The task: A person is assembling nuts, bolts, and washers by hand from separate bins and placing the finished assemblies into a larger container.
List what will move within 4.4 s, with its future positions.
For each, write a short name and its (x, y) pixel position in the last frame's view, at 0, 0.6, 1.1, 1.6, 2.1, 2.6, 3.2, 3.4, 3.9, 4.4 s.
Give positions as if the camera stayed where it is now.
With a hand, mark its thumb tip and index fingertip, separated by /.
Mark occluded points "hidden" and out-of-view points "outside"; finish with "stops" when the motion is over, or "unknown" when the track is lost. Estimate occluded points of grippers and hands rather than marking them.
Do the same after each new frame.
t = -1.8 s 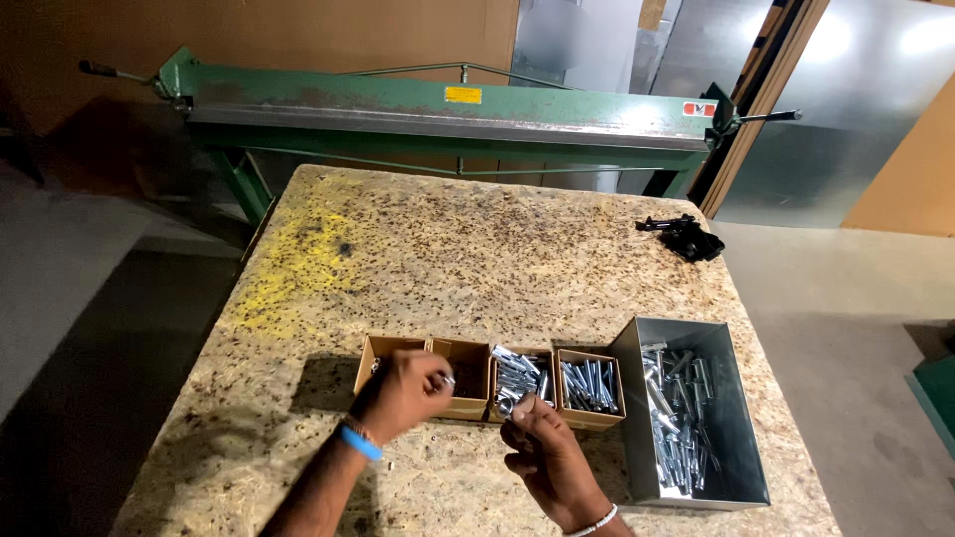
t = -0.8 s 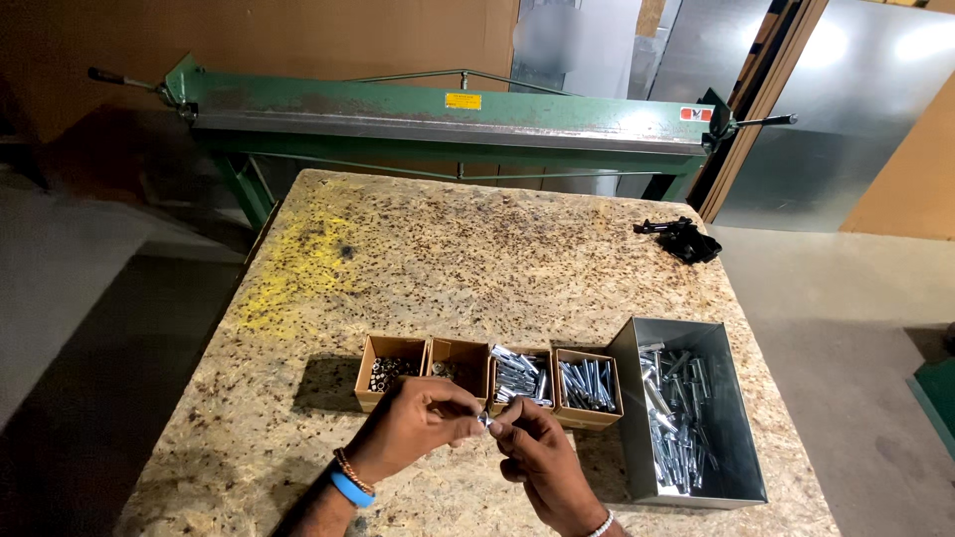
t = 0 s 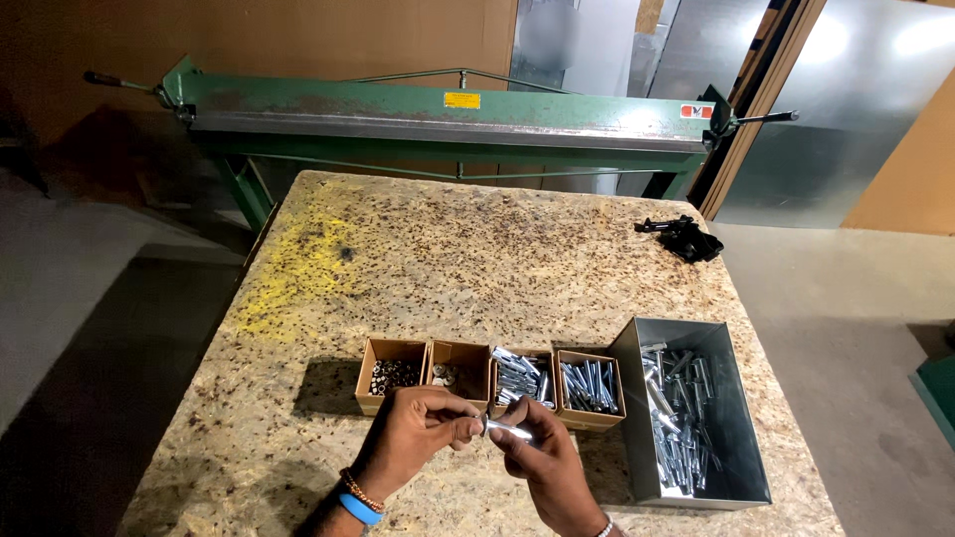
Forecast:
left hand: (484, 425)/(482, 418) (486, 436)/(485, 415) (482, 434)/(482, 412) (476, 421)/(481, 414) (475, 433)/(480, 416) (473, 434)/(476, 411) (467, 428)/(469, 391) (465, 424)/(469, 411) (458, 420)/(470, 407) (467, 424)/(472, 419)

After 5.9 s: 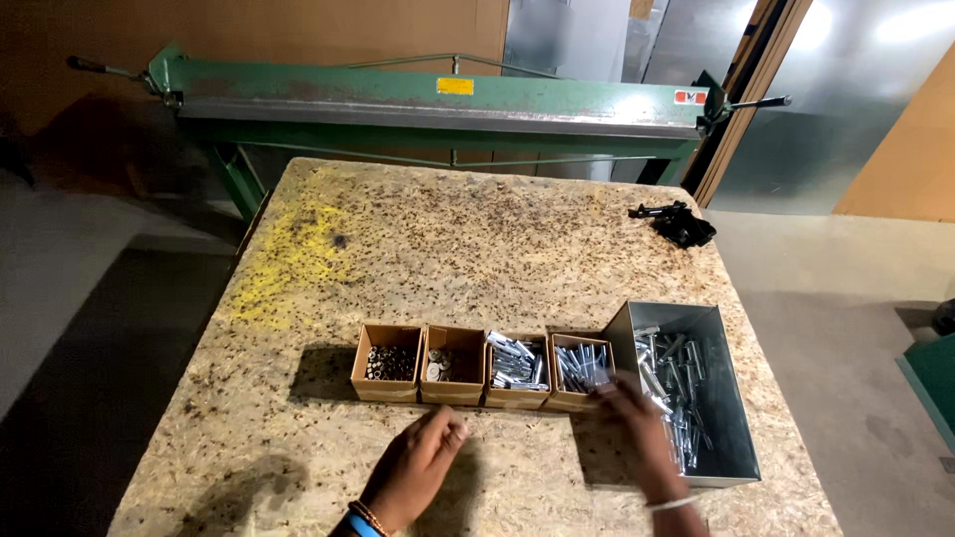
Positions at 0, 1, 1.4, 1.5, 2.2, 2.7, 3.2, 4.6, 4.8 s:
silver threaded bolt: hidden hidden (610, 341) (614, 342) (561, 365) (515, 383) (511, 403) (550, 397) (547, 400)
silver metal sleeve: hidden hidden hidden hidden (480, 353) (440, 394) (453, 397) (550, 397) (547, 400)
left hand: (464, 433)/(458, 439) (461, 393)/(458, 410) (491, 366)/(496, 346) (491, 360)/(498, 340) (480, 355)/(473, 343) (447, 379)/(448, 374) (472, 409)/(470, 391) (444, 367)/(449, 375) (439, 362)/(446, 369)
right hand: (598, 393)/(593, 385) (572, 368)/(576, 356) (599, 349)/(603, 338) (610, 347)/(608, 339) (567, 378)/(558, 365) (514, 391)/(508, 386) (507, 402)/(503, 405) (556, 387)/(546, 392) (547, 391)/(545, 397)

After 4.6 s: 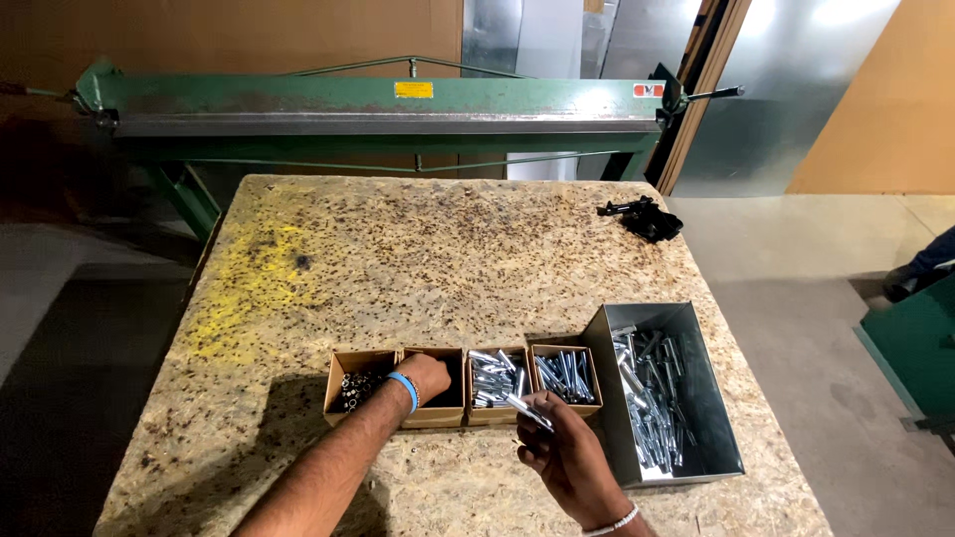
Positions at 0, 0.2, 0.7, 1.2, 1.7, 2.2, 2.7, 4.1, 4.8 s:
silver threaded bolt: (531, 413) (529, 417) (503, 409) (502, 398) (511, 397) (520, 394) (502, 408) (488, 434) (488, 438)
silver metal sleeve: (531, 413) (529, 417) (503, 412) (502, 401) (511, 400) (520, 397) (502, 411) (489, 433) (489, 437)
flat steel washer: hidden hidden (471, 392) hidden hidden hidden hidden (466, 429) (464, 432)
small steel nut: hidden hidden hidden hidden hidden hidden (453, 395) (458, 431) (457, 435)
left hand: (422, 383)/(429, 390) (416, 379)/(424, 385) (472, 393)/(472, 385) (452, 405)/(455, 377) (355, 389)/(363, 395) (350, 381)/(359, 389) (453, 406)/(456, 390) (463, 434)/(465, 425) (464, 448)/(465, 424)
right hand: (537, 403)/(527, 409) (528, 407)/(527, 414) (499, 412)/(499, 418) (494, 404)/(496, 411) (510, 400)/(514, 408) (518, 401)/(523, 409) (495, 417)/(503, 426) (480, 438)/(497, 438) (482, 443)/(495, 446)

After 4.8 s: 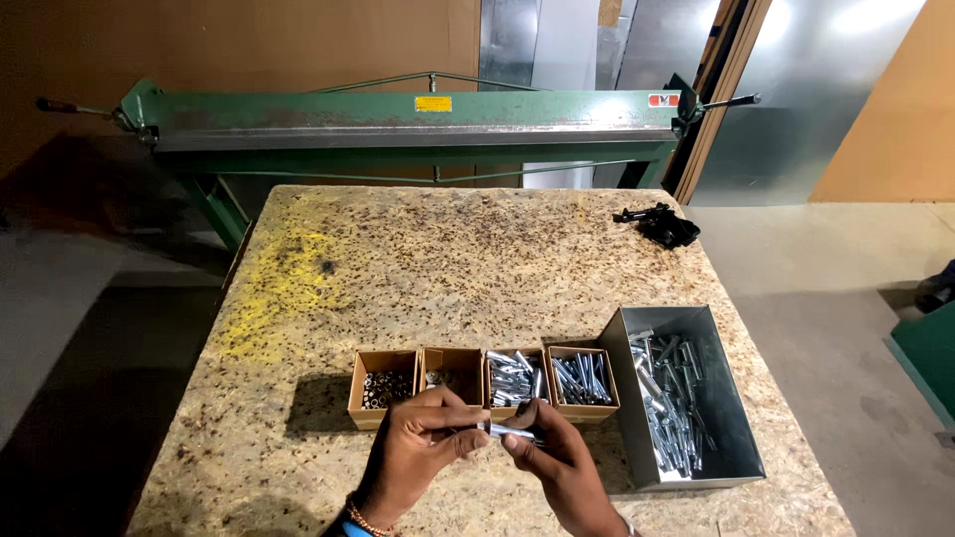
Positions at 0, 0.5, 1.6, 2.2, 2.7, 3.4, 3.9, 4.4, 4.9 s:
left hand: (489, 439)/(490, 416) (487, 441)/(490, 419) (485, 442)/(488, 424) (477, 436)/(483, 430) (475, 435)/(478, 422) (481, 444)/(481, 423) (482, 451)/(488, 424) (464, 438)/(476, 419) (470, 434)/(468, 436)

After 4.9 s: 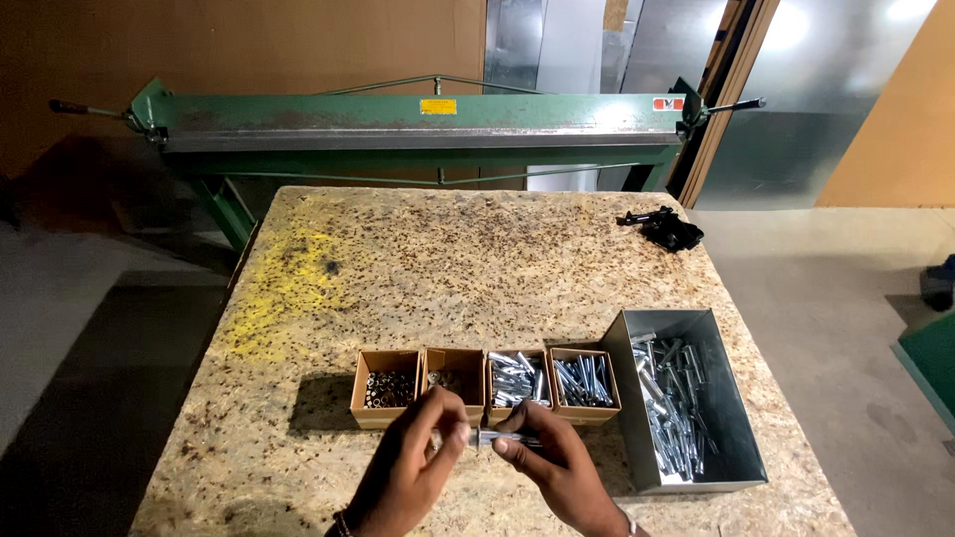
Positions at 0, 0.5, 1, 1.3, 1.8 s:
silver threaded bolt: (507, 439) (505, 466) (656, 388) hidden hidden
silver metal sleeve: (507, 439) (505, 466) (656, 388) hidden hidden
small steel nut: (475, 437) (487, 461) hidden hidden hidden
left hand: (470, 433)/(468, 435) (488, 459)/(476, 461) (480, 450)/(475, 458) (463, 449)/(458, 462) (465, 443)/(457, 460)
right hand: (492, 442)/(502, 445) (504, 455)/(516, 470) (649, 404)/(655, 388) (676, 422)/(672, 414) (579, 396)/(582, 381)

